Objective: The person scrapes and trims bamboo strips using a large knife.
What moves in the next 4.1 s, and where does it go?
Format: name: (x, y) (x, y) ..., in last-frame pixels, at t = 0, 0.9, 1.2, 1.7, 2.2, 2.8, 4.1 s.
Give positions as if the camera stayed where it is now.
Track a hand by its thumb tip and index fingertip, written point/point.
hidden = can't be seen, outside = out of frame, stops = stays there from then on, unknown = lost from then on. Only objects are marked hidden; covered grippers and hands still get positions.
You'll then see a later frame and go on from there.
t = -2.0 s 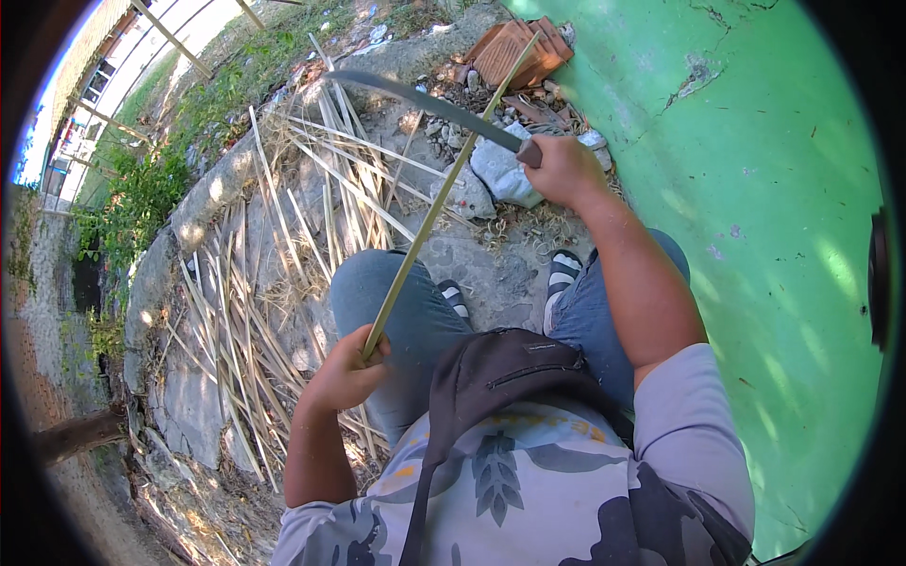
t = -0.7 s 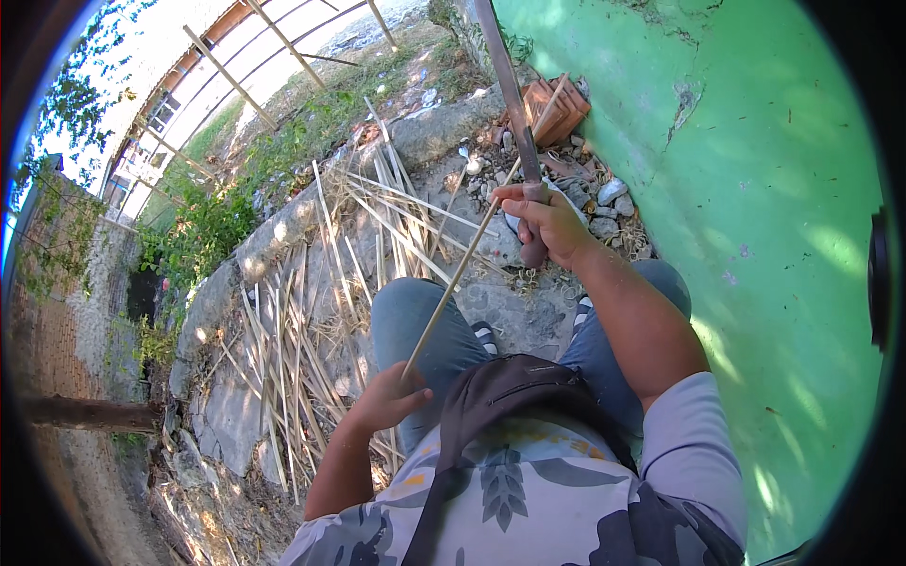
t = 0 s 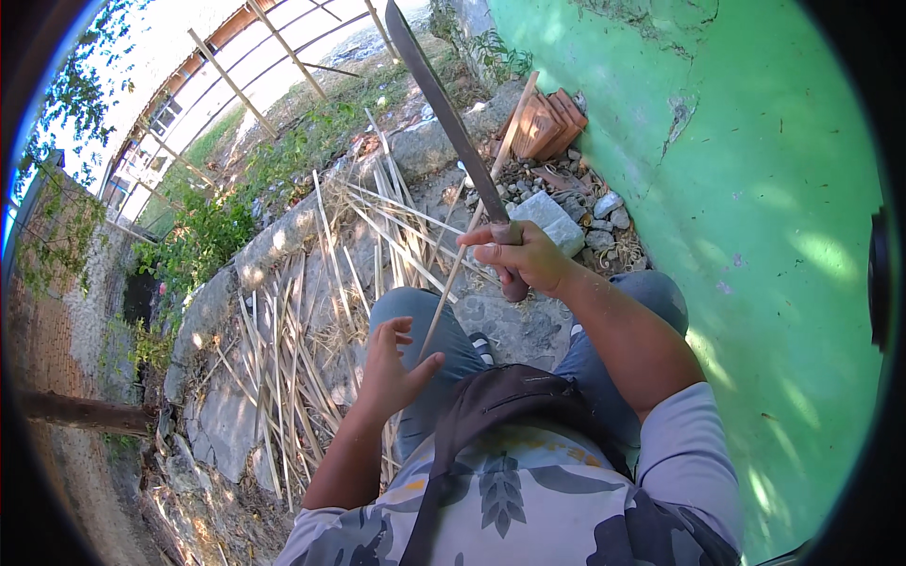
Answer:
large knife with wooden handle: (459, 141) (419, 287) (416, 292) (419, 292) (428, 274) (437, 278) (447, 233)
long greenish bamboo strip: (478, 209) (452, 272) (454, 286) (457, 296) (455, 294) (463, 300) (464, 297)
left hand: (441, 358)/(407, 322) (466, 348)/(448, 329) (471, 352)/(453, 332) (469, 349)/(457, 330) (467, 347)/(457, 330) (465, 352)/(460, 337) (464, 357)/(459, 340)
right hand: (478, 253)/(465, 246) (500, 287)/(500, 276) (504, 289)/(500, 283) (501, 292)/(498, 285) (510, 283)/(505, 276) (525, 280)/(514, 276) (530, 258)/(528, 252)

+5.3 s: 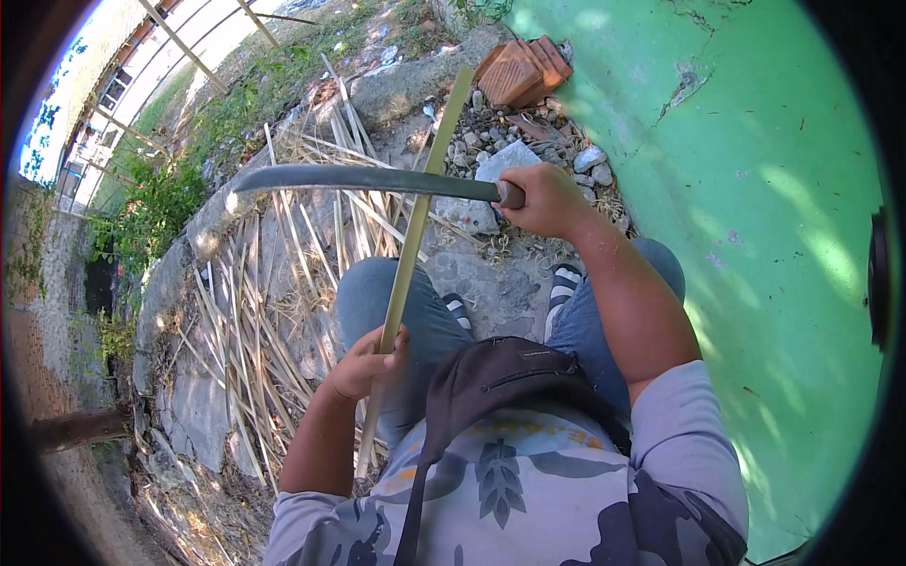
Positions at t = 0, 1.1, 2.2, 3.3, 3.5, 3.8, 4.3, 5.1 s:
large knife with wooden handle: (389, 180) (376, 262) (390, 211) (381, 292) (403, 188) (407, 134) (427, 93) (539, 64)
long greenish bamboo strip: (409, 255) (425, 262) (426, 266) (427, 273) (431, 279) (431, 262) (443, 262) (481, 255)
left hand: (394, 360)/(397, 344) (436, 345)/(417, 325) (438, 341)/(418, 321) (437, 350)/(419, 327) (439, 350)/(422, 326) (437, 349)/(419, 327) (442, 332)/(435, 322) (438, 396)/(414, 367)
right hand: (501, 203)/(505, 191) (477, 250)/(475, 239) (488, 231)/(487, 223) (478, 247)/(477, 239) (498, 219)/(499, 211) (489, 205)/(502, 198) (476, 204)/(478, 205) (509, 176)/(501, 178)

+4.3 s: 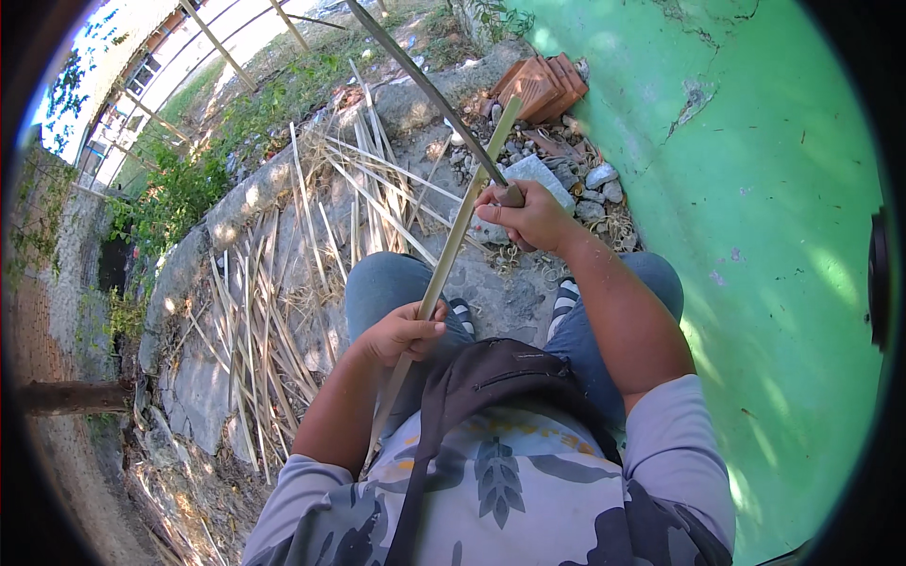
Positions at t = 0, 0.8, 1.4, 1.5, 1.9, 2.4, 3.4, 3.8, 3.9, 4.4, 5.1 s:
large knife with wooden handle: (439, 103) (541, 79) (544, 78) (546, 71) (427, 93) (384, 265) (379, 254) (386, 222) (402, 194) (397, 201) (428, 155)
long greenish bamboo strip: (446, 262) (481, 256) (478, 231) (480, 227) (439, 171) (445, 175) (453, 172) (459, 175) (459, 183) (457, 178) (454, 198)
left hand: (441, 328)/(435, 318) (432, 391)/(411, 361) (411, 371)/(390, 374) (409, 360)/(390, 367) (394, 301)/(397, 319) (401, 296)/(399, 312) (422, 282)/(414, 302) (423, 285)/(410, 307) (422, 286)/(409, 308) (416, 289)/(406, 310) (409, 312)/(395, 329)
right hand: (479, 209)/(482, 210) (509, 182)/(503, 184) (511, 165)/(508, 170) (513, 159)/(511, 165) (497, 198)/(513, 197) (479, 260)/(476, 249) (484, 243)/(483, 233) (494, 232)/(494, 221) (501, 225)/(501, 214) (502, 221)/(504, 211) (515, 207)/(515, 198)

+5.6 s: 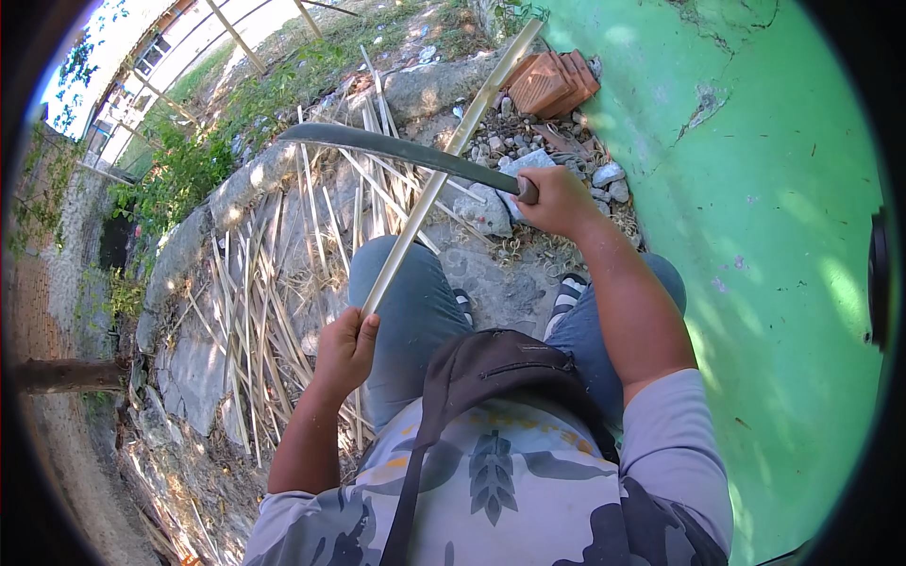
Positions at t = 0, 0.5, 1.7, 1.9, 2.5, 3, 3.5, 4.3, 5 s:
large knife with wooden handle: (419, 154) (442, 125) (396, 218) (399, 236) (387, 233) (387, 239) (387, 244) (451, 117) (406, 199)
long greenish bamboo strip: (439, 178) (450, 202) (446, 188) (454, 193) (445, 181) (452, 183) (465, 189) (469, 197) (478, 199)
left hand: (378, 316)/(367, 332) (375, 340)/(364, 355) (389, 310)/(389, 324) (394, 309)/(392, 321) (391, 310)/(390, 324) (397, 309)/(395, 325) (401, 311)/(397, 323) (389, 325)/(385, 338) (396, 319)/(389, 333)
right hand: (519, 205)/(521, 193) (523, 190)/(535, 185) (492, 235)/(494, 224) (492, 243)/(490, 236) (490, 239)/(488, 230) (495, 233)/(496, 222) (499, 225)/(502, 215) (529, 187)/(535, 181) (509, 215)/(513, 209)

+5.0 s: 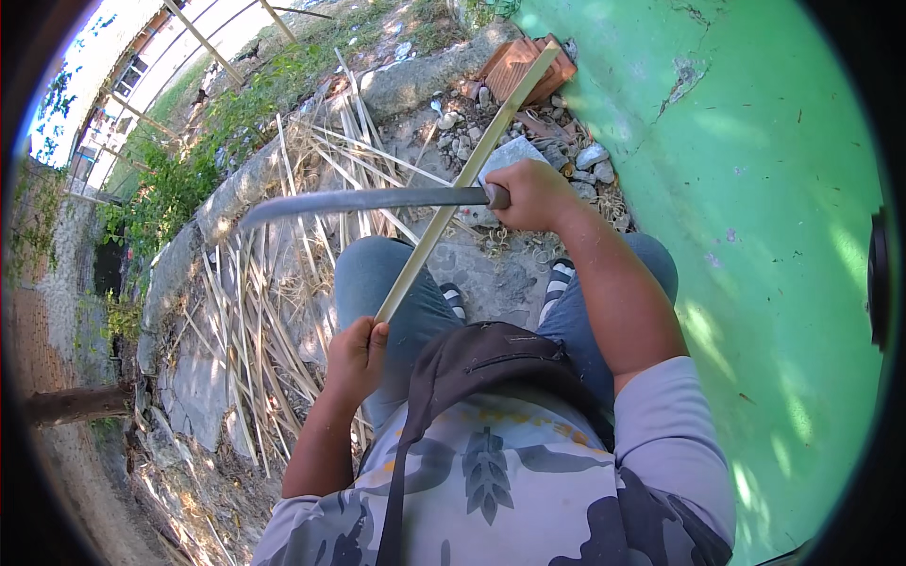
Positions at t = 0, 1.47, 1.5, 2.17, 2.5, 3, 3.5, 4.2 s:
large knife with wooden handle: (385, 198) (373, 215) (373, 212) (385, 183) (365, 235) (378, 237) (388, 199) (422, 96)
long greenish bamboo strip: (457, 192) (455, 173) (455, 170) (445, 175) (451, 178) (450, 187) (448, 193) (445, 202)
left hand: (384, 319)/(379, 334) (388, 303)/(383, 313) (388, 302)/(384, 312) (384, 314)/(380, 323) (388, 315)/(384, 325) (385, 326)/(382, 333) (384, 324)/(380, 329) (381, 344)/(384, 352)
right hand: (490, 206)/(493, 199) (485, 216)/(487, 206) (485, 216)/(487, 206) (490, 206)/(493, 198) (481, 213)/(484, 204) (487, 212)/(489, 204) (493, 204)/(495, 197) (501, 175)/(511, 166)

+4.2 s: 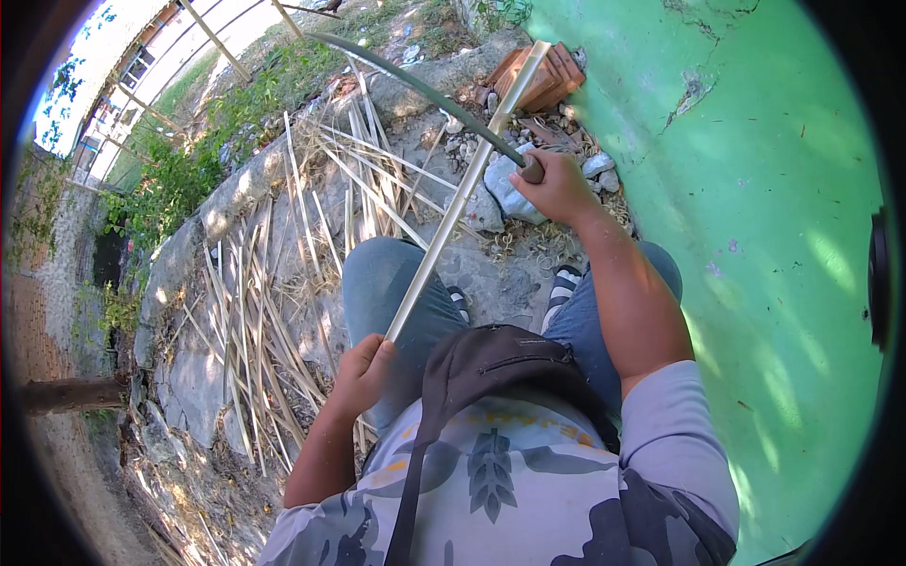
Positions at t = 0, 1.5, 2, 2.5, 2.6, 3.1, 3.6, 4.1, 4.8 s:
large knife with wooden handle: (439, 99) (425, 57) (400, 107) (429, 97) (432, 92) (429, 127) (405, 184) (391, 240) (411, 212)
long greenish bamboo strip: (457, 205) (439, 174) (348, 146) (327, 204) (318, 213) (327, 235) (424, 174) (478, 170) (486, 169)
left hand: (389, 344)/(391, 353) (391, 332)/(381, 329) (334, 283)/(354, 286) (328, 316)/(325, 319) (330, 322)/(322, 324) (338, 331)/(332, 343) (385, 315)/(368, 326) (428, 306)/(400, 312) (465, 292)/(446, 288)
right hand: (515, 180)/(524, 172) (485, 198)/(499, 190) (485, 206)/(497, 191) (496, 193)/(509, 181) (507, 183)/(520, 170) (527, 177)/(538, 168) (513, 194)/(518, 181) (489, 226)/(490, 214) (507, 224)/(507, 210)

